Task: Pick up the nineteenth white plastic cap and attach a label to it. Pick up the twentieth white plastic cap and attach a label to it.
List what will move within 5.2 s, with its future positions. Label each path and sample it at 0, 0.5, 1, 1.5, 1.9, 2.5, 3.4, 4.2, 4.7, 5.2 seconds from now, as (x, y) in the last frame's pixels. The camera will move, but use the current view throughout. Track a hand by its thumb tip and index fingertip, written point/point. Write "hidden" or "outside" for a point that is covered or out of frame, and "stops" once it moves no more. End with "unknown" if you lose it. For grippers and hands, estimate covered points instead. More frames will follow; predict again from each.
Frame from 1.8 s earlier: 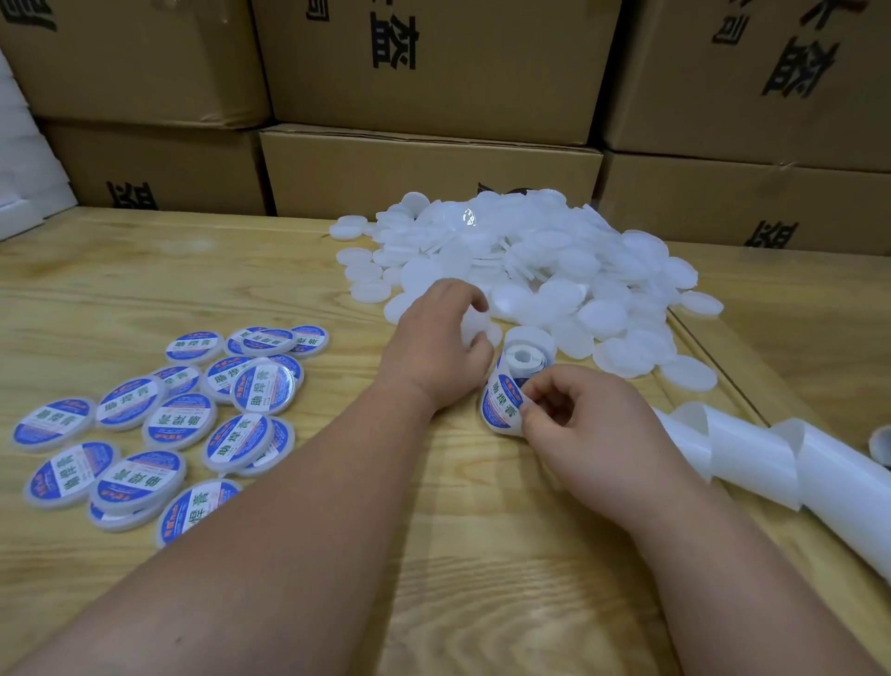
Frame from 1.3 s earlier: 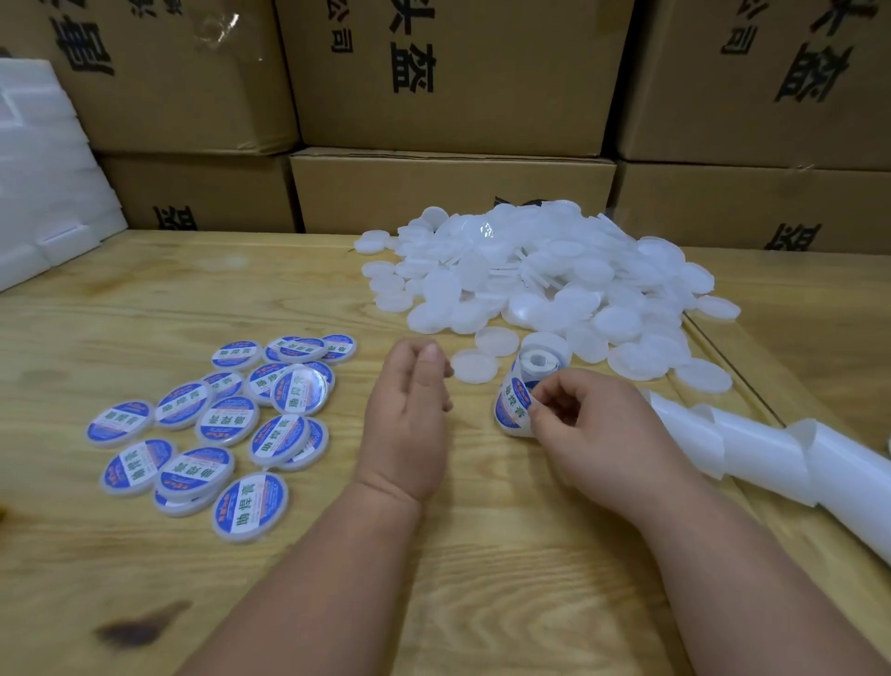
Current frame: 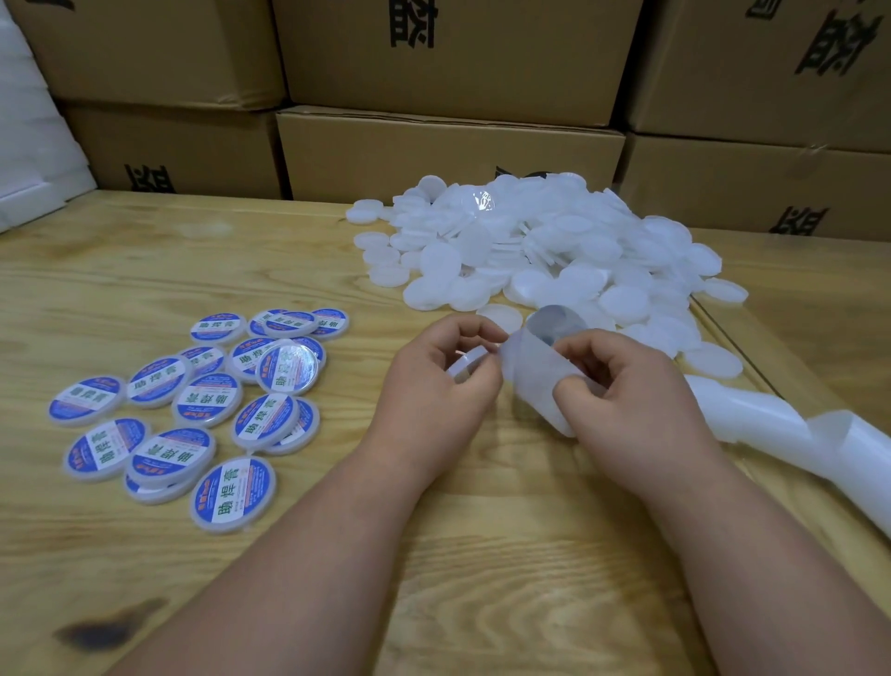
white plastic cap: (466, 362) (432, 342) (466, 370) (468, 347) (484, 355) (484, 356) (472, 351) (352, 329) (340, 384) (340, 384)
round blue label: (507, 357) (493, 328) (517, 332) (502, 336) (487, 354) (486, 356) (472, 349) (351, 329) (340, 383) (340, 383)
left hand: (495, 355)/(509, 337) (465, 344)/(489, 319) (468, 338)/(509, 326) (455, 315)/(493, 304) (478, 341)/(510, 309) (485, 345)/(514, 312) (520, 374)/(496, 317) (393, 302)/(379, 289) (391, 346)/(377, 331) (489, 383)/(491, 326)
right hand: (566, 383)/(544, 370) (569, 347)/(569, 315) (546, 349)/(545, 343) (531, 351)/(567, 308) (520, 359)/(553, 326) (519, 359)/(551, 328) (573, 331)/(564, 349) (582, 329)/(570, 347) stops

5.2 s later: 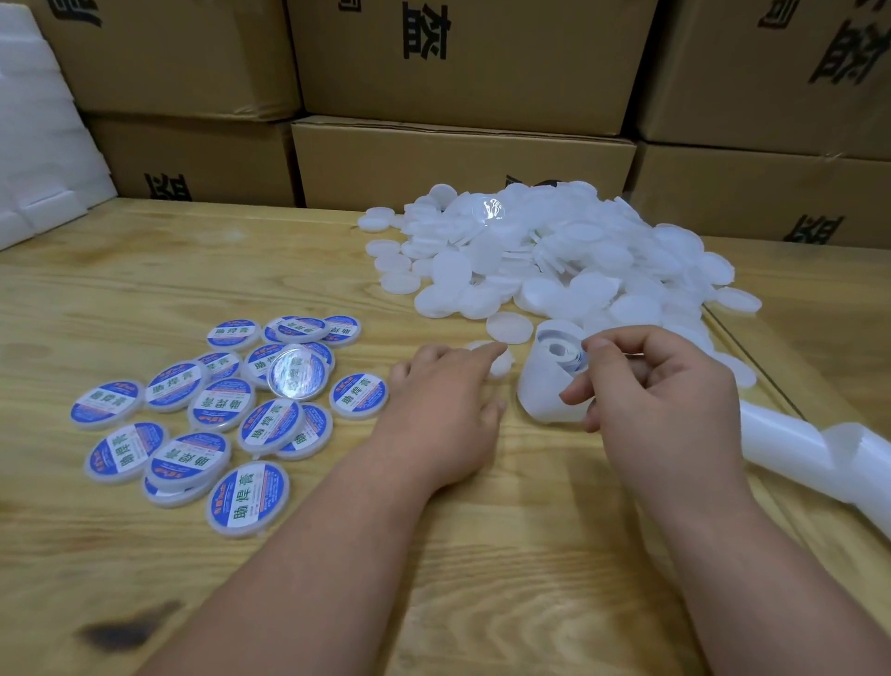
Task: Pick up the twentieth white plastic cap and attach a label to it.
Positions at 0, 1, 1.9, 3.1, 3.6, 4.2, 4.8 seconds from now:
white plastic cap: (491, 358) (478, 359) (489, 379) (442, 350) (459, 357) (463, 359) (490, 361)
round blue label: hidden hidden (535, 381) (493, 356) (518, 371) (514, 380) (511, 353)
left hand: (499, 392)/(502, 335) (498, 348)/(507, 347) (541, 399)/(530, 373) (466, 356)/(483, 337) (487, 372)/(516, 351) (489, 374)/(522, 359) (473, 328)/(516, 314)
right hand: (597, 341)/(585, 360) (563, 415)/(558, 413) (546, 407)/(530, 408) (576, 391)/(564, 397) (561, 372)/(537, 351) (540, 378)/(538, 366) (536, 365)/(559, 338)

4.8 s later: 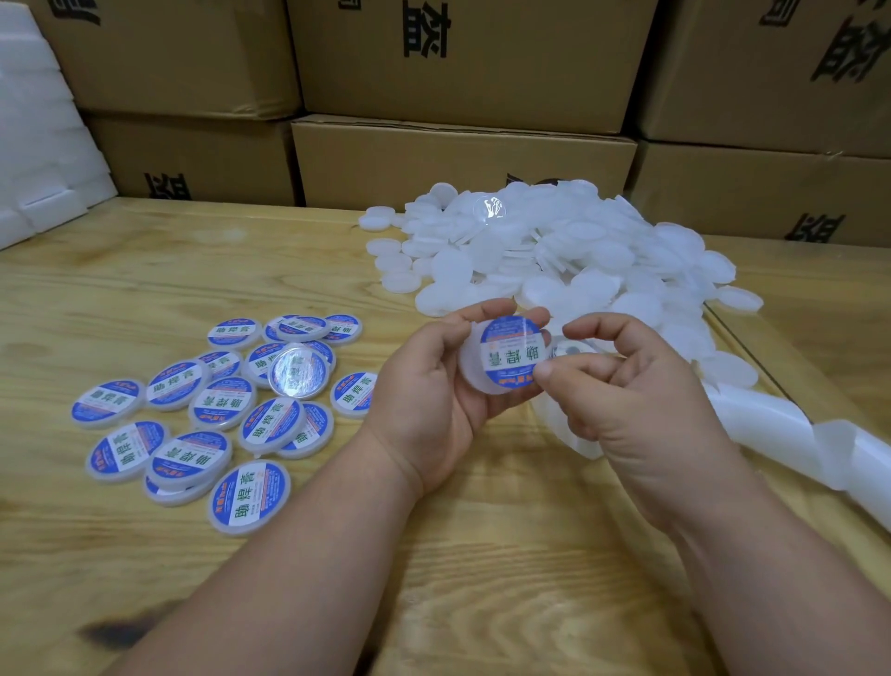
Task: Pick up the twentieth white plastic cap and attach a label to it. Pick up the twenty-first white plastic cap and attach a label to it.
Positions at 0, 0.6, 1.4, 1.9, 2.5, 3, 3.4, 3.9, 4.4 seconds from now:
white plastic cap: (491, 360) (507, 367) (508, 366) (479, 348) (373, 343) (366, 372) (361, 394) stops
roll of blue labels on backing strip: (568, 355) (568, 355) (568, 355) (568, 355) (569, 364) (573, 372) (578, 379) (573, 387) (558, 386)
round blue label: (512, 351) (513, 365) (508, 366) (479, 347) (373, 342) (366, 371) (361, 392) stops
left hand: (474, 326)/(518, 312) (502, 346)/(538, 324) (518, 348)/(531, 320) (508, 359)/(495, 313) (383, 302)/(392, 305) (446, 334)/(440, 301) (589, 410)/(583, 355) (571, 386)/(581, 364) (537, 377)/(566, 362)
right hand: (538, 364)/(561, 337) (536, 363)/(567, 342) (541, 360)/(562, 345) (585, 346)/(576, 361) (587, 343)/(596, 361) (580, 350)/(586, 367) (679, 332)/(670, 326) (756, 290)/(800, 214) (670, 386)/(630, 372)

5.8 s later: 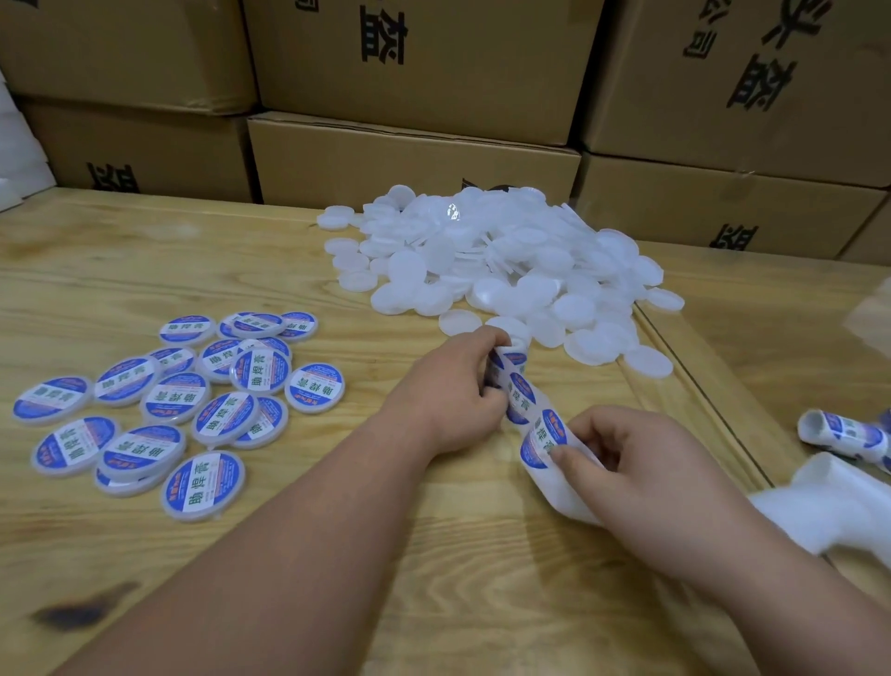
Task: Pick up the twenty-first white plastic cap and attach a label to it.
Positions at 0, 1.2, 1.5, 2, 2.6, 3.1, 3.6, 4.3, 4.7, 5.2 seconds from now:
white plastic cap: (459, 322) (459, 322) (507, 337) (489, 341) (505, 381) (494, 375) (496, 379) (465, 374) (495, 435) (500, 499)
roll of blue labels on backing strip: (507, 360) (554, 336) (558, 341) (557, 340) (558, 330) (547, 332) (540, 331) (549, 339) (550, 342) (554, 349)
round blue label: (544, 439) (836, 382) (632, 394) (686, 431) hidden hidden hidden (697, 530) (561, 485) (542, 491)
left hand: (491, 390)/(509, 347) (510, 365)/(523, 347) (503, 353)/(507, 318) (516, 351)/(496, 308) (510, 381)/(505, 363) (501, 379)/(506, 357) (493, 386)/(504, 364) (498, 373)/(478, 339) (519, 430)/(522, 412) (535, 494)/(540, 479)
right hand: (556, 445)/(559, 468) (817, 398)/(813, 412) (635, 409)/(628, 411) (724, 441)/(688, 411) (533, 336)/(544, 313) (549, 322)/(562, 326) (553, 311)/(564, 334) (637, 467)/(649, 483) (540, 420)/(567, 464) (559, 517)/(541, 510)

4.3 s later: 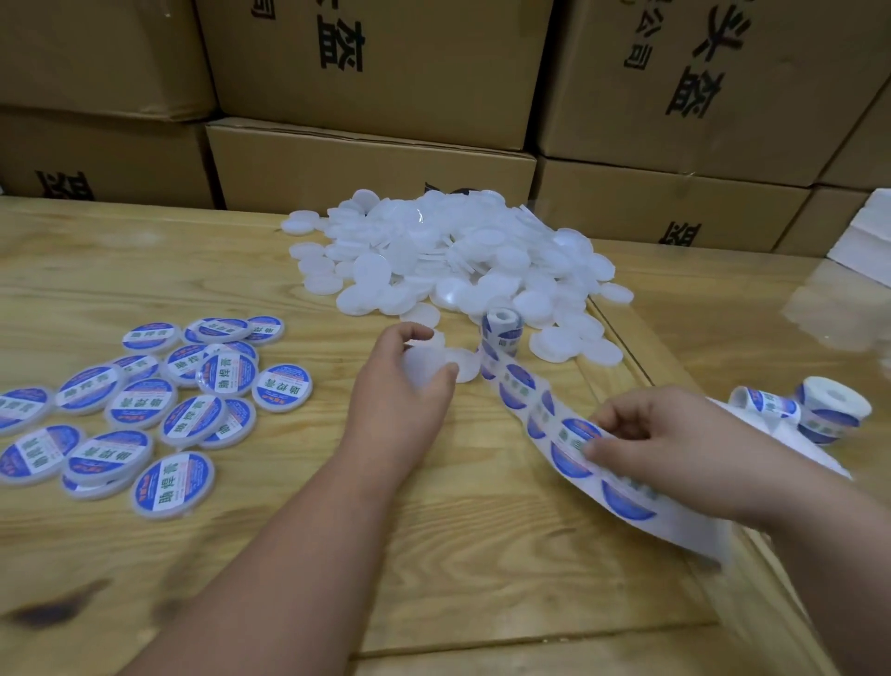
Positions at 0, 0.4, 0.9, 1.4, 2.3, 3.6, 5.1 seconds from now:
white plastic cap: (423, 367) (448, 417) (452, 466) (438, 460) (344, 403) (385, 398) (344, 375)
round blue label: (631, 495) (514, 464) (494, 467) (476, 469) (397, 391) (386, 397) (344, 374)
left hand: (456, 365)/(436, 335) (474, 416)/(475, 399) (490, 473)/(491, 458) (466, 459)/(479, 445) (366, 389)/(394, 380) (371, 382)/(397, 364) (377, 370)/(352, 346)
right hand: (580, 444)/(590, 457) (494, 407)/(519, 445) (509, 490)/(494, 486) (516, 469)/(495, 469) (425, 407)/(419, 402) (405, 401)/(440, 373) (450, 403)/(442, 390)

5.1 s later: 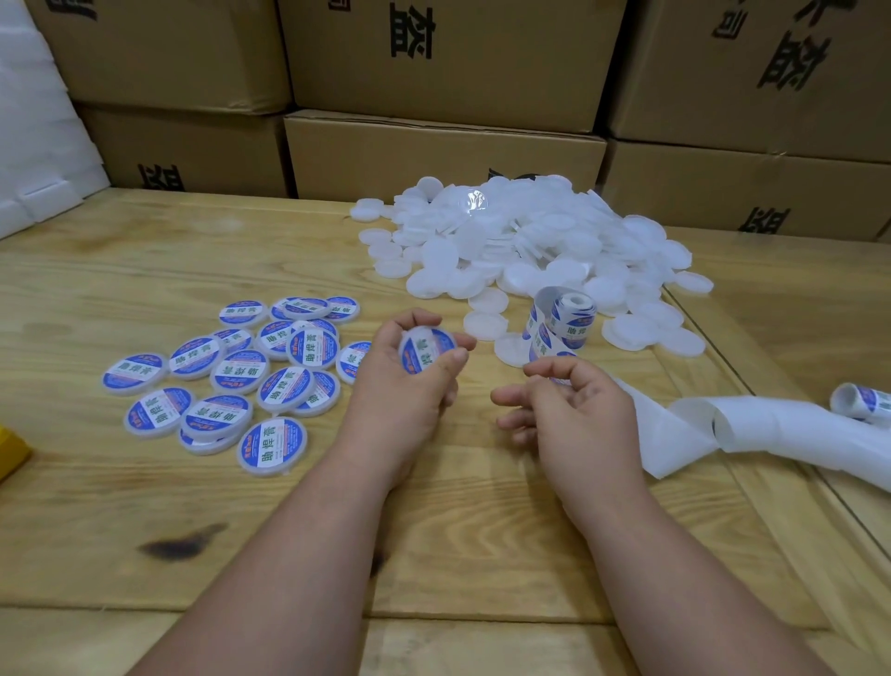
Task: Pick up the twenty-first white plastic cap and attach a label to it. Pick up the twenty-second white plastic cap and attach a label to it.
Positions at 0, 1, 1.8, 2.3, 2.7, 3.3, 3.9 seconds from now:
white plastic cap: (427, 351) (317, 375) stops
white plastic cap: (512, 348) (512, 348) (506, 364) (468, 364) (490, 376) stops
round blue label: (427, 350) (317, 374) stops
round blue label: hidden (580, 375) (563, 386) (531, 379) stops
left hand: (459, 348)/(436, 323) (459, 362)/(461, 334) (517, 370)/(507, 381) (520, 356)/(501, 357) (548, 394)/(531, 376) (535, 386)/(537, 370) (524, 379)/(532, 363)
right hand: (530, 384)/(523, 370) (630, 357)/(620, 346) (574, 378)/(577, 360) (539, 382)/(544, 390) (540, 379)/(530, 384) (538, 390)/(526, 381) (542, 385)/(537, 389)

